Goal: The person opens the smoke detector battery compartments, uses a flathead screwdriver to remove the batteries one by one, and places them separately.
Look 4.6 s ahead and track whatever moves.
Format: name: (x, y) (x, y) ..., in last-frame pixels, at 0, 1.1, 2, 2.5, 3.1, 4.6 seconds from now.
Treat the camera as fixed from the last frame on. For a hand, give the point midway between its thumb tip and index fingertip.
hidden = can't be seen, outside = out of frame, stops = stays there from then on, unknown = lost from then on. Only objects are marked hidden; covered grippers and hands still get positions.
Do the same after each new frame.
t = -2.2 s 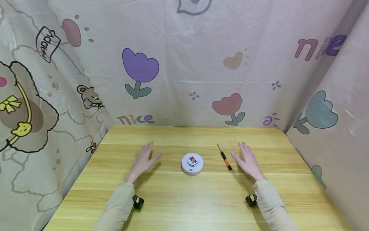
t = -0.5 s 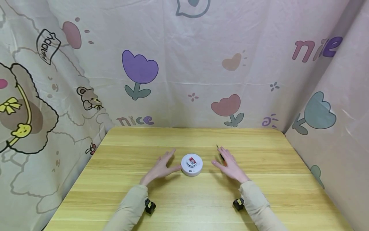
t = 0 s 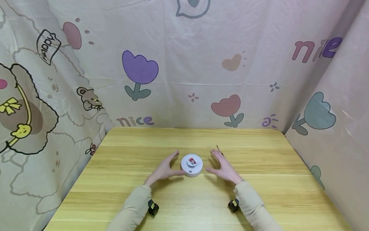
left hand: (177, 163) (182, 166) (183, 167) stops
right hand: (205, 161) (197, 166) (195, 167) stops

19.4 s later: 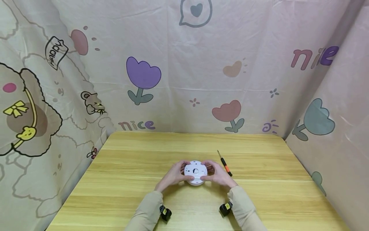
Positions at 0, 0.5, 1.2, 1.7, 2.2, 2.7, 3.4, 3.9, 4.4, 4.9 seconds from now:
white oblong cover plate with center hole: (196, 171) (196, 171) (195, 171) (195, 171) (196, 170) (199, 170) (210, 165) (219, 163) (228, 160) (234, 160)
right hand: (198, 173) (197, 173) (195, 173) (195, 174) (196, 174) (199, 174) (210, 170) (220, 168) (228, 166) (235, 165)

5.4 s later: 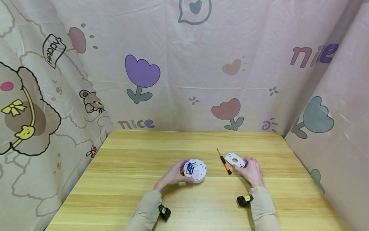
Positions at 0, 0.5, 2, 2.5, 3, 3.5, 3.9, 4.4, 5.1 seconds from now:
right hand: (236, 165) (237, 165) (237, 166) (238, 162) (227, 162) (212, 165) (203, 167) (199, 169) (198, 171)

